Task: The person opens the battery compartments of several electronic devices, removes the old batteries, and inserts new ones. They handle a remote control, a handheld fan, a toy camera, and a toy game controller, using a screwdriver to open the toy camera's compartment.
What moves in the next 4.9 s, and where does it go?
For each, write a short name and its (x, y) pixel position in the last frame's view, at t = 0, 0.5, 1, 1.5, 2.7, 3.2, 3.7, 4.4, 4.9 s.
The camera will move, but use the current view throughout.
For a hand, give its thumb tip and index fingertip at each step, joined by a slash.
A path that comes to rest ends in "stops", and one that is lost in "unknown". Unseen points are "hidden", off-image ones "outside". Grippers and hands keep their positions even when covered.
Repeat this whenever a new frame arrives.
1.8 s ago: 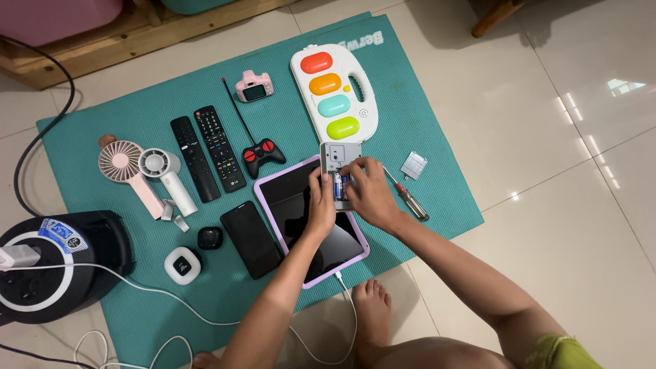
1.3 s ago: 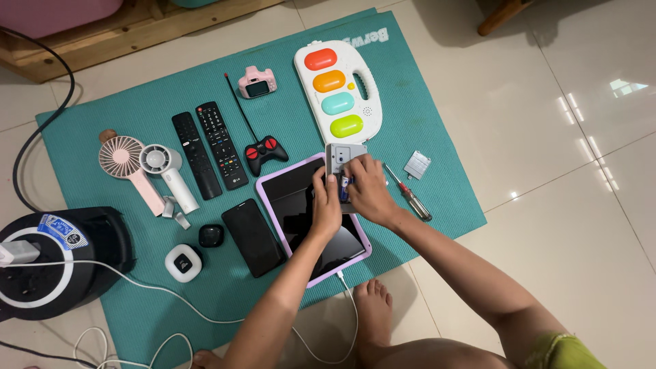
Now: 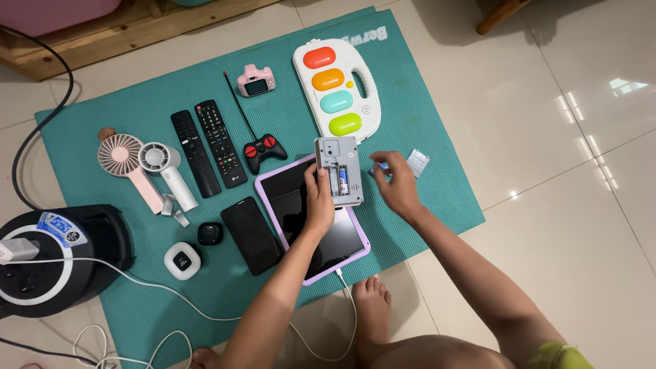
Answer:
grey battery cover: (417, 162) (417, 162) (417, 162) (417, 162) (416, 162) (414, 162) (389, 148) (339, 174) (329, 184)
blue and white AA battery: (343, 180) (343, 182) (342, 183) (342, 184) (384, 171) stops
right hand: (375, 170)/(373, 160) (350, 204)/(346, 181) (342, 206)/(337, 193) (343, 203)/(341, 194) (406, 166)/(405, 156) (415, 166)/(428, 152) (389, 141)/(387, 135) (351, 174)/(358, 168) (343, 194)/(336, 180)

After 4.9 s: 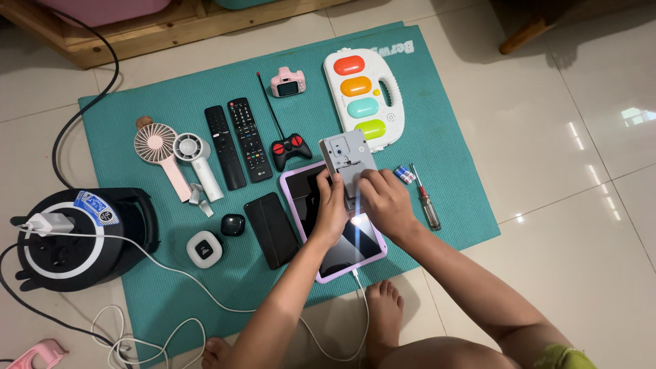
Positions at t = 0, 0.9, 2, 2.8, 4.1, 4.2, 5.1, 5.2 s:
pink and grey handheld game console: (348, 168) (345, 167) (368, 182) (370, 176) (371, 188) (375, 185) (363, 172) (362, 171)
grey battery cover: (353, 179) (350, 178) (366, 191) (367, 185) hidden hidden hidden hidden
left hand: (334, 178)/(337, 169) (328, 170)/(333, 162) (340, 174)/(350, 164) (361, 185)/(351, 159) (359, 199)/(376, 206) (364, 204)/(370, 194) (330, 179)/(345, 166) (330, 178)/(345, 166)
right hand: (363, 193)/(357, 179) (364, 204)/(354, 185) (355, 191)/(352, 172) (359, 174)/(357, 167) (377, 177)/(363, 176) (375, 172)/(366, 170) (393, 156)/(383, 155) (395, 154)/(384, 153)

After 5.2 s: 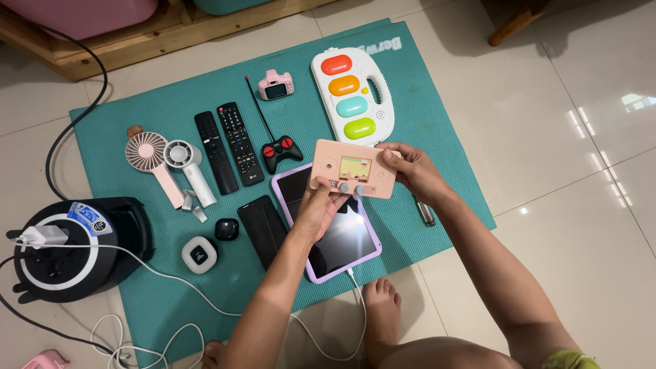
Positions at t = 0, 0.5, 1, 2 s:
pink and grey handheld game console: (354, 169) (360, 164) (343, 172) (349, 184)
grey battery cover: hidden hidden (347, 179) (348, 194)
left hand: (321, 177)/(337, 164) (337, 179)/(325, 153) (335, 167)/(327, 153) (326, 167)/(360, 168)
right hand: (386, 150)/(376, 150) (379, 161)/(367, 174) (367, 199)/(359, 202) (350, 210)/(351, 173)

